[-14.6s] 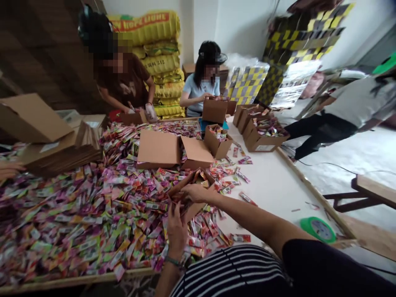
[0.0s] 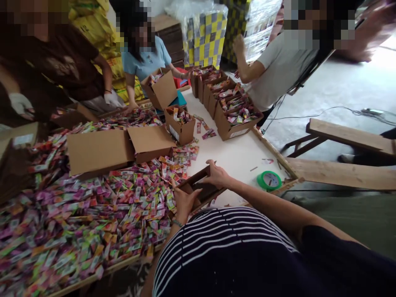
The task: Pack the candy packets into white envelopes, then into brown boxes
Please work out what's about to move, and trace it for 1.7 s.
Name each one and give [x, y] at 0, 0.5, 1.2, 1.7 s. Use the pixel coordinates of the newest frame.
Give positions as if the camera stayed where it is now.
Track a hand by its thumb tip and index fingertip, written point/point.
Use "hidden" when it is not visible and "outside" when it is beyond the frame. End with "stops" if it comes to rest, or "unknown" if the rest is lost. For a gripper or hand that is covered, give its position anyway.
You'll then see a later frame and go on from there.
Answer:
small brown cardboard box: [200, 187] [205, 191] stops
left hand: [197, 189]/[173, 179] [193, 189]/[180, 178] [200, 194]/[196, 178] [208, 201]/[200, 176]

